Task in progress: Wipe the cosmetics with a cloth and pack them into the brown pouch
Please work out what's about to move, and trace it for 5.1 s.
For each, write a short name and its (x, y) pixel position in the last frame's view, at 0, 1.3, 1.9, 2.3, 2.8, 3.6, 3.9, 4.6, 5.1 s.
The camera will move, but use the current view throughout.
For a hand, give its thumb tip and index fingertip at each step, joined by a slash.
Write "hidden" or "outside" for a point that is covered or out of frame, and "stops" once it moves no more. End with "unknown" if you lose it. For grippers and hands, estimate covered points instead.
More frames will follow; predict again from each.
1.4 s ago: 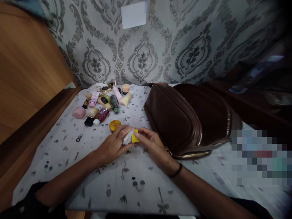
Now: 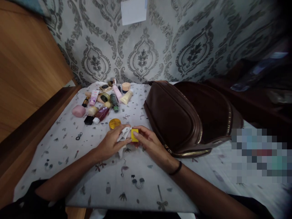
small pale pink jar with yellow cap: (134, 135) (132, 134) (133, 132) (132, 130) (136, 129) (135, 126) (133, 128) (132, 135) (126, 139)
white cloth: (124, 137) (123, 135) (123, 137) (121, 136) (126, 137) (128, 137) (130, 137) (126, 137) (114, 141)
left hand: (131, 139)/(131, 128) (131, 141)/(129, 125) (128, 136)/(130, 126) (129, 135)/(128, 125) (129, 135)/(132, 125) (125, 136)/(130, 132) (128, 138)/(134, 135) (126, 132)/(130, 131) (124, 127)/(123, 129)
right hand: (133, 133)/(131, 131) (135, 129)/(135, 134) (130, 134)/(133, 135) (132, 135)/(130, 134) (133, 133)/(137, 131) (132, 135)/(135, 125) (130, 138)/(133, 124) (127, 143)/(130, 129) (130, 142)/(130, 125)

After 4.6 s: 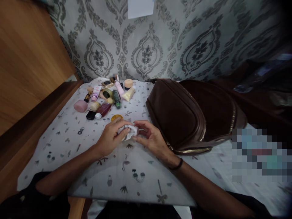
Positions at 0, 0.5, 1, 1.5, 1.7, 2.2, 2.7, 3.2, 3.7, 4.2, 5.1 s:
small pale pink jar with yellow cap: (135, 131) (129, 134) (133, 135) (137, 125) (138, 125) (136, 132) (136, 128) (138, 127) (136, 130) (136, 128) (166, 120)
white cloth: (129, 132) (117, 135) (127, 133) (130, 133) (128, 132) (123, 125) (123, 124) (123, 137) (120, 134) (110, 141) (109, 141)
left hand: (129, 128)/(133, 127) (127, 122)/(126, 125) (129, 128)/(133, 126) (130, 134)/(134, 135) (128, 132)/(131, 133) (125, 127)/(128, 127) (125, 127)/(128, 127) (130, 130)/(129, 129) (127, 124)/(125, 124) (111, 143)/(114, 142) (159, 121)/(161, 107)
right hand: (130, 138)/(133, 125) (134, 138)/(134, 121) (134, 133)/(133, 123) (144, 123)/(137, 122) (144, 122)/(138, 122) (140, 126)/(134, 123) (142, 124)/(136, 121) (142, 124)/(138, 117) (141, 126)/(135, 119) (144, 124)/(136, 119) (225, 145)/(211, 130)

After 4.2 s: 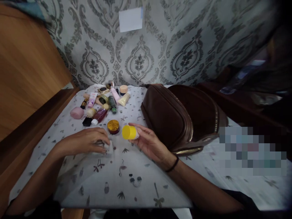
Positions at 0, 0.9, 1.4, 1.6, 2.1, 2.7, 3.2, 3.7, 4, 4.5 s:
small pale pink jar with yellow cap: (130, 133) (158, 124) (217, 111) (215, 113) (209, 129) (198, 135) (197, 137) (198, 137) (197, 138) (195, 138)
left hand: (107, 148)/(111, 147) (150, 125)/(151, 112) (215, 111)/(215, 102) (217, 114)/(214, 105) (209, 134)/(202, 125) (194, 135)/(195, 130) (188, 132)/(196, 136) (191, 141)/(191, 133) (188, 139)/(194, 137) (185, 135)/(195, 139)
right hand: (138, 128)/(131, 124) (208, 144)/(195, 131) (214, 154)/(206, 146) (215, 160)/(206, 148) (218, 164)/(208, 152) (219, 167)/(208, 154) (217, 169)/(204, 156) (215, 166)/(205, 153) stops

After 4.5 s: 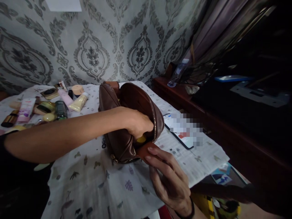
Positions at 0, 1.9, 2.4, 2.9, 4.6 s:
left hand: (133, 137)/(143, 138) (66, 139)/(75, 139) (46, 129)/(57, 128) (34, 110)/(32, 106) (56, 74)/(55, 73)

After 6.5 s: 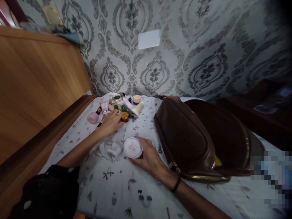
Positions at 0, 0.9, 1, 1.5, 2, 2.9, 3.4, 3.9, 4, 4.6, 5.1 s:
white cloth: (109, 150) (133, 145) (133, 145) (128, 136) (127, 136) (126, 139) (123, 136) (127, 140) (126, 140) (129, 142) (133, 147)
left hand: (124, 123)/(124, 115) (130, 149)/(137, 141) (135, 150)/(138, 141) (123, 138)/(132, 136) (128, 137)/(128, 134) (128, 137)/(132, 139) (125, 137)/(128, 133) (127, 138)/(130, 137) (127, 138)/(130, 138) (131, 139)/(134, 141) (134, 144)/(139, 148)
right hand: (131, 156)/(132, 138) (132, 156)/(137, 130) (132, 156)/(137, 130) (132, 156)/(137, 130) (131, 157)/(136, 130) (131, 156)/(131, 140) (131, 156)/(134, 135) (131, 156)/(135, 136) (131, 156)/(134, 136) stops

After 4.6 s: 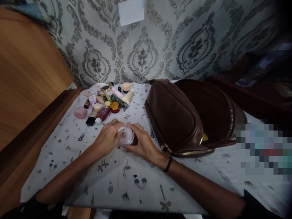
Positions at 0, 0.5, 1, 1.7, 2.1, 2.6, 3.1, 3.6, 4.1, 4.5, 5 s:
white cloth: (121, 131) (125, 136) (124, 138) (117, 133) (113, 139) (122, 146) (126, 137) (116, 133) (109, 142) (109, 141) (112, 147)
left hand: (122, 129)/(125, 130) (125, 133)/(131, 136) (120, 141)/(128, 145) (118, 130)/(124, 131) (114, 138)/(118, 138) (122, 147)/(127, 148) (124, 138)/(131, 135) (117, 130)/(122, 131) (114, 139)/(115, 141) (115, 139)/(116, 141) (121, 139)/(118, 140)
right hand: (124, 146)/(123, 125) (123, 146)/(124, 125) (124, 147)/(124, 126) (122, 147)/(122, 127) (123, 146)/(123, 127) (125, 144)/(123, 127) (125, 145)/(123, 122) (124, 147)/(121, 123) (123, 149)/(122, 128) (123, 147)/(123, 127) (124, 144)/(130, 128)

